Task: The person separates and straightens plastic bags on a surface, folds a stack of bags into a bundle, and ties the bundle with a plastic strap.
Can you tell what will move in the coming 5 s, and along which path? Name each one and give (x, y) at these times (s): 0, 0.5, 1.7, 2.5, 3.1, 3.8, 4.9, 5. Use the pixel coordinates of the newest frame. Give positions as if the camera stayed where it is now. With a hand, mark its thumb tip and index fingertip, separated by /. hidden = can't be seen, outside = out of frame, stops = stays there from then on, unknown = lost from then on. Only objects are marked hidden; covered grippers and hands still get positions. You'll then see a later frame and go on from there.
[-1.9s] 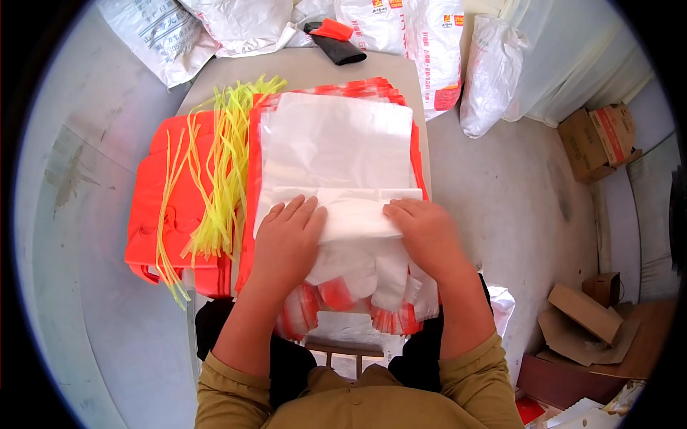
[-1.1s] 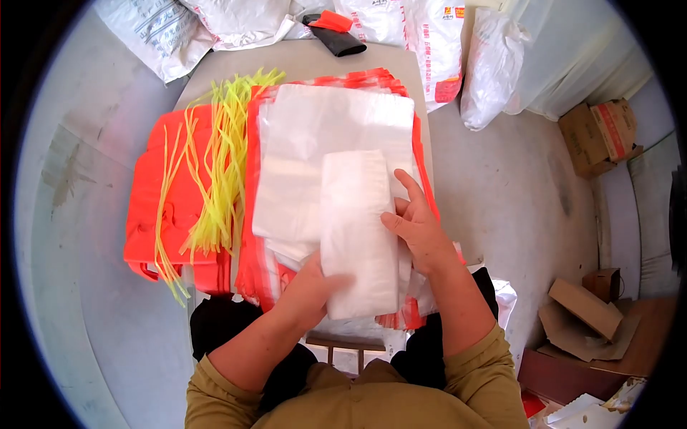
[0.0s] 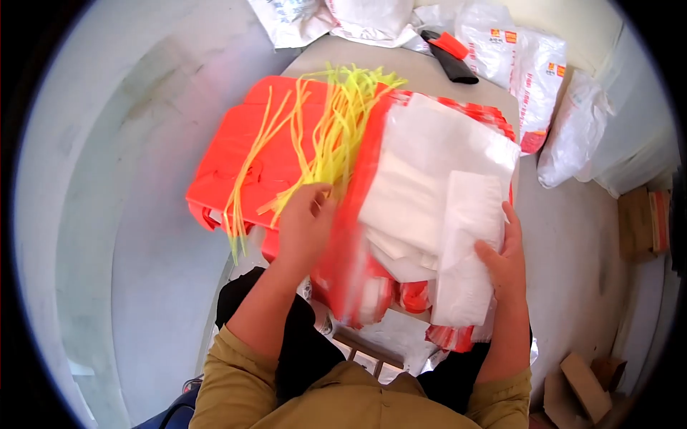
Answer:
folded bundle of white plastic bags: (469, 249) (467, 244) (496, 246) (485, 251) (544, 266) stops
yellow plastic strap: hidden hidden (421, 192) (424, 196) (444, 236) (517, 264) (480, 229) (487, 227)
left hand: (332, 202)/(330, 192) (330, 199)/(322, 183) (465, 274)/(459, 246) (456, 270)/(442, 226) (459, 276)/(486, 240) (445, 248)/(454, 240) (471, 240)/(476, 233) (470, 242)/(472, 236)
right hand: (480, 244)/(500, 202) (481, 239)/(504, 201) (496, 237)/(516, 205) (501, 255)/(500, 237) (540, 271)/(537, 268) (526, 275)/(523, 281) (489, 253)/(486, 243) (489, 252)/(485, 239)

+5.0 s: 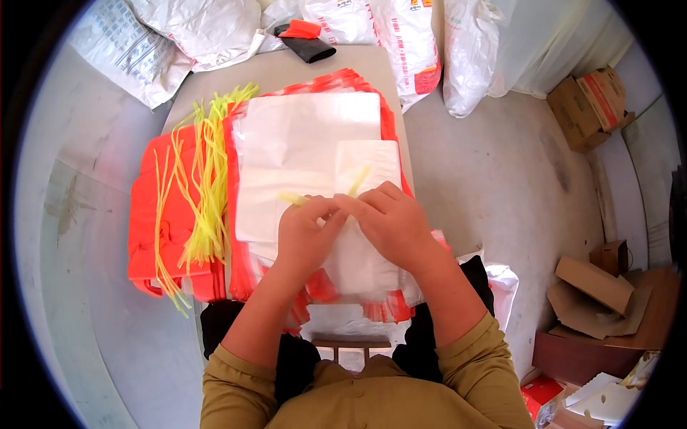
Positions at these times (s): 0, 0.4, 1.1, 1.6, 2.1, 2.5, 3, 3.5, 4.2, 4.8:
yellow plastic strap: (351, 193) (356, 214) (354, 203) (354, 208) (344, 211) (342, 215) (367, 227) (367, 220) (353, 213) (354, 214)
left hand: (341, 215)/(341, 208) (345, 215)/(345, 206) (323, 200)/(319, 200) (317, 206)/(308, 215) (321, 204)/(311, 220) (312, 197)/(308, 216) (362, 240)/(367, 223) (346, 227)/(348, 213) (346, 223)/(341, 221) (344, 222)/(341, 221)
right hand: (363, 217)/(348, 207) (366, 218)/(360, 213) (385, 206)/(392, 207) (390, 206)/(398, 208) (369, 202)/(370, 218) (359, 213)/(371, 220) (350, 226)/(359, 225) (353, 224)/(362, 225) (355, 226)/(360, 221) (360, 218)/(352, 206)

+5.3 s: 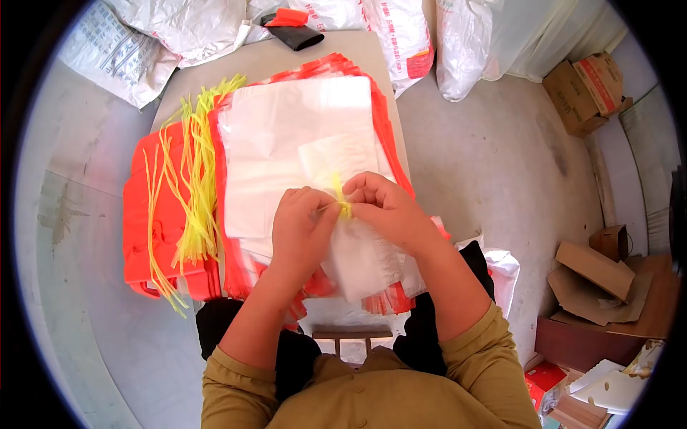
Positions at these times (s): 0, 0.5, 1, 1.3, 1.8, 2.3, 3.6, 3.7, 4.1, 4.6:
folded bundle of white plastic bags: (348, 217) (348, 217) (352, 216) (348, 216) (350, 222) (312, 218) (339, 222) (347, 227) (353, 222) (507, 239)
yellow plastic strap: (343, 205) (338, 210) (346, 213) (342, 210) (337, 213) (309, 208) (335, 221) (343, 229) (343, 217) (511, 232)
left hand: (335, 208)/(330, 209) (313, 202)/(314, 199) (325, 244)/(326, 229) (329, 259)/(328, 234) (330, 267)/(330, 240) (288, 238)/(331, 228) (349, 280)/(341, 245) (352, 286)/(346, 251) (353, 273)/(349, 242) (406, 365)/(419, 344)
right hand: (348, 210)/(340, 196) (361, 223)/(357, 221) (382, 200)/(374, 170) (377, 198)/(372, 168) (367, 206)/(366, 168) (352, 204)/(351, 172) (352, 203)/(355, 170) (351, 205)/(360, 165) (365, 216)/(377, 166) (527, 263)/(530, 204)

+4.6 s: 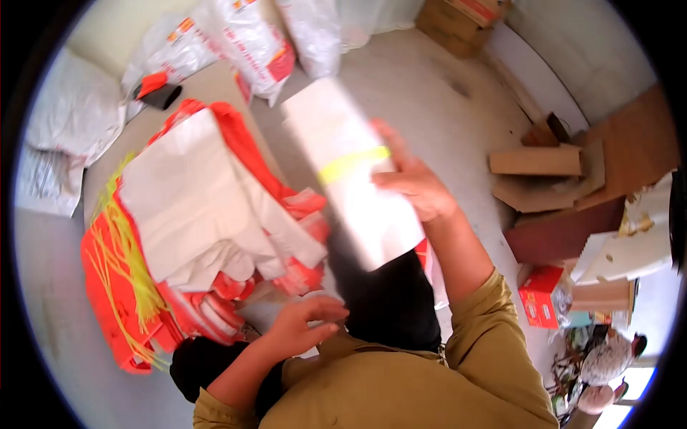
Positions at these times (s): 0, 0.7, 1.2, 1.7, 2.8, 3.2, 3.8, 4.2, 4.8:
folded bundle of white plastic bags: (353, 172) (424, 255) (415, 255) (418, 251) hidden hidden hidden hidden hidden
yellow plastic strap: (352, 164) (424, 255) (415, 255) (417, 256) hidden hidden hidden hidden hidden
stack of white plastic bags: (193, 198) (193, 198) (193, 198) (193, 198) (193, 198) (189, 198) (185, 185) (185, 183) (183, 192)
left hand: (335, 329)/(338, 306) (381, 316)/(370, 315) (377, 316)/(365, 315) (378, 316)/(365, 314) (144, 260)/(134, 255) (152, 267)/(141, 254) (156, 253)/(137, 240) (153, 241)/(143, 236) (136, 248)/(137, 234)
right hand: (373, 181)/(366, 130) (424, 266)/(431, 247) (417, 270)/(427, 259) (405, 276)/(403, 264) (223, 234)/(209, 225) (207, 247)/(189, 235) (199, 212)/(205, 214) (198, 206)/(202, 211) (196, 220)/(195, 214)

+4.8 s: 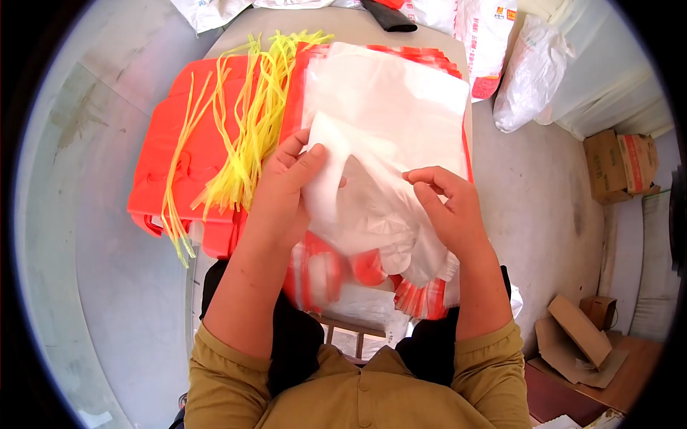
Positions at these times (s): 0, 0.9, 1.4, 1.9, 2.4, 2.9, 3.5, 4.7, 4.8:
stack of white plastic bags: (381, 129) (379, 130) (380, 128) (382, 124) (387, 118) (389, 120) (381, 141) (382, 154) (383, 154)
left hand: (322, 148)/(326, 130) (299, 147)/(305, 106) (301, 161)/(313, 136) (308, 162)/(325, 160) (300, 126)/(324, 120) (311, 119)/(338, 113) (321, 181)/(311, 150) (349, 214)/(350, 175) (362, 206)/(361, 170)
right hand: (415, 189)/(411, 178) (408, 189)/(402, 163) (416, 176)/(402, 169) (424, 172)/(405, 168) (434, 169)/(415, 162) (436, 165)/(418, 164) (406, 201)/(398, 181) (378, 261)/(375, 258) (375, 263)/(374, 257)

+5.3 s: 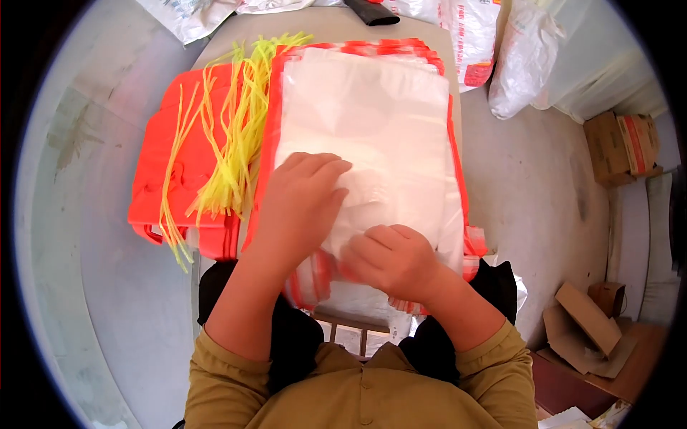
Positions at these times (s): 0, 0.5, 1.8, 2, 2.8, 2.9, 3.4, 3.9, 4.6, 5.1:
stack of white plastic bags: (365, 148) (364, 150) (372, 147) (373, 148) (367, 144) (366, 142) (358, 135) stops
left hand: (334, 186)/(345, 162) (339, 203)/(353, 197) (345, 189)/(355, 187) (346, 186)/(356, 184) (342, 238)/(353, 229) (345, 240)/(354, 230) (342, 240)/(359, 227) (334, 242)/(345, 233) (337, 236)/(354, 233) (344, 238)/(345, 228)
right hand: (358, 255)/(357, 255) (367, 236)/(356, 230) (451, 199)/(447, 172) (434, 236)/(428, 193) (416, 211)/(395, 215) (414, 206)/(390, 210) (400, 186)/(378, 193) (387, 187)/(379, 157) (363, 196)/(356, 169) (373, 214)/(363, 196)

